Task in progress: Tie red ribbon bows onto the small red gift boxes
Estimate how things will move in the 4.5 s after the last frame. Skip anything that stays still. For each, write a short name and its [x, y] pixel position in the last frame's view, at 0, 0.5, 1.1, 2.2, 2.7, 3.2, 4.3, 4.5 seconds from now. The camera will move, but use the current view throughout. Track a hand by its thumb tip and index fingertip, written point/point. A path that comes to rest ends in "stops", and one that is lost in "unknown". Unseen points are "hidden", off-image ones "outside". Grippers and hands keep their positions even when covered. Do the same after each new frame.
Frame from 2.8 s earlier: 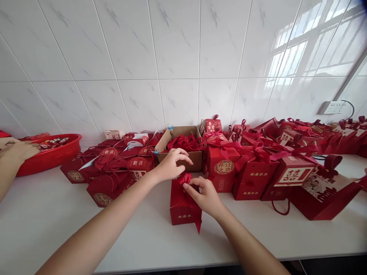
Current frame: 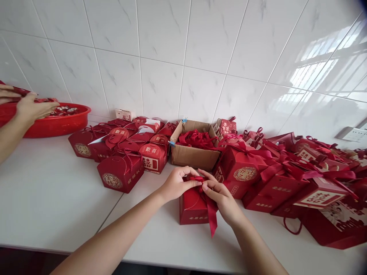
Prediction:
small red gift box with gold lettering: [194, 205] [194, 207] [192, 208] [193, 210] [190, 212] [190, 212] [192, 207] [193, 206]
red satin ribbon: [200, 181] [200, 181] [200, 181] [200, 182] [201, 187] stops
left hand: [202, 181]/[201, 181] [200, 179]/[198, 176] [198, 189]/[197, 187] [199, 185]/[194, 188] [199, 186]/[193, 191] [199, 186]/[193, 189] [199, 184]/[193, 185] [198, 181]/[197, 179]
right hand: [202, 185]/[201, 195] [203, 183]/[201, 192] [201, 185]/[197, 192] [201, 187]/[198, 190] [211, 186]/[207, 180] [206, 184]/[200, 174] [209, 186]/[201, 185] [211, 185]/[200, 189]

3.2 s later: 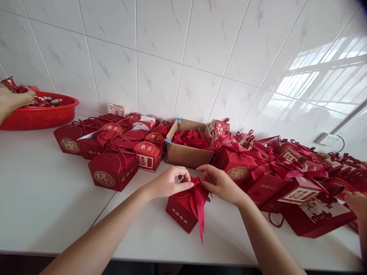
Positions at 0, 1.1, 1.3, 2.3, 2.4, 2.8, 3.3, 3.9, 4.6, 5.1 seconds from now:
small red gift box with gold lettering: [186, 209] [188, 204] [188, 204] stops
left hand: [195, 184]/[189, 187] [195, 181]/[189, 183] [194, 179]/[193, 177] [191, 178]/[188, 181] [192, 180]/[187, 183] [191, 184]/[185, 184] [193, 184]/[187, 188] [193, 185]/[187, 188] [183, 187]/[186, 187] [192, 184]/[187, 189]
right hand: [202, 182]/[196, 172] [204, 184]/[197, 183] [206, 183]/[196, 187] [213, 187]/[193, 194] [211, 186]/[193, 191] [210, 180]/[203, 189] [213, 182]/[198, 194] [209, 179]/[197, 187] stops

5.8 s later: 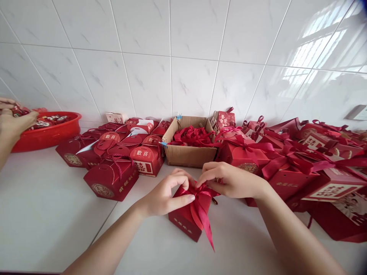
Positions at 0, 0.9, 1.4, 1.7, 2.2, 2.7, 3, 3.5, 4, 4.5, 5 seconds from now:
red satin ribbon: [197, 192] [194, 196] [194, 195] [193, 196] [194, 194] [191, 198] [188, 200] stops
left hand: [193, 197]/[181, 195] [196, 195]/[183, 195] [195, 198]/[180, 195] [195, 198]/[179, 195] [194, 195]/[177, 194] [191, 187]/[177, 196] [187, 174]/[176, 194] [188, 175]/[178, 194] [190, 187]/[179, 201] stops
right hand: [213, 184]/[198, 192] [200, 190]/[207, 191] [198, 180]/[202, 183] [198, 177]/[202, 181] [202, 178]/[205, 183] [198, 178]/[197, 180] [191, 197]/[189, 196] [190, 203]/[190, 203] [191, 199]/[191, 200] [192, 199]/[192, 201] [193, 201]/[194, 202]

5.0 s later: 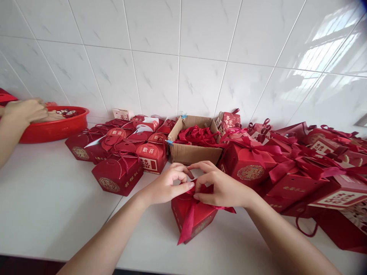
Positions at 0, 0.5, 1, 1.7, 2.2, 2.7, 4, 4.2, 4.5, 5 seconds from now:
small red gift box with gold lettering: [193, 214] [193, 213] [194, 212] [194, 212] [193, 214] [193, 215] [234, 238] [286, 254] [307, 243] [334, 230]
red satin ribbon: [193, 198] [193, 197] [195, 198] [195, 199] [191, 199] [193, 199] [249, 229] [309, 248] [330, 237] [355, 223]
left hand: [194, 185]/[186, 194] [196, 184]/[185, 196] [195, 178]/[183, 198] [193, 173]/[178, 189] [194, 176]/[177, 190] [194, 182]/[183, 195] [207, 191]/[206, 192] [208, 192]/[207, 193] [208, 192]/[207, 190] [209, 193]/[209, 193]
right hand: [198, 199]/[200, 200] [197, 198]/[196, 197] [208, 188]/[207, 186] [199, 195]/[197, 192] [197, 201]/[196, 202] [200, 202]/[200, 204] [225, 255]/[273, 234] [273, 266]/[344, 264] unknown

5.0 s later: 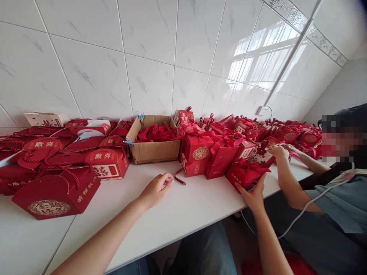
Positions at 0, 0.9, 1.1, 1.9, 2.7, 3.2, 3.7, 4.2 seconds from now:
red gift box with cord handle: [57, 193] [57, 193] [57, 193] [57, 193] [57, 193] [62, 194] [102, 193] [142, 190]
short dark red cord: [179, 178] [179, 178] [169, 174] [157, 160] hidden hidden hidden hidden
left hand: [174, 180]/[174, 181] [176, 188]/[178, 178] [168, 181]/[170, 173] [156, 166]/[158, 166] [97, 158]/[75, 141] [85, 204]/outside [100, 212]/[69, 187] [138, 204]/[122, 175]
right hand: [235, 183]/[266, 172] [196, 206]/[198, 190] [178, 210]/[178, 191] [159, 184]/[151, 183] [158, 188]/[152, 185] [158, 190]/[152, 187] [159, 191]/[152, 187] [156, 195]/[152, 187]

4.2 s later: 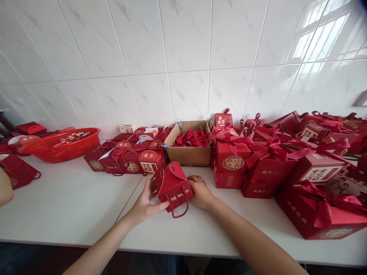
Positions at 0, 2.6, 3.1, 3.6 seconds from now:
red gift box with cord handle: [173, 187] [175, 184] [176, 185] [173, 179]
red satin ribbon: hidden hidden [227, 150] [211, 179]
left hand: [166, 200]/[158, 172] [158, 181]/[171, 167] [159, 185]/[167, 159] [161, 175]/[169, 151]

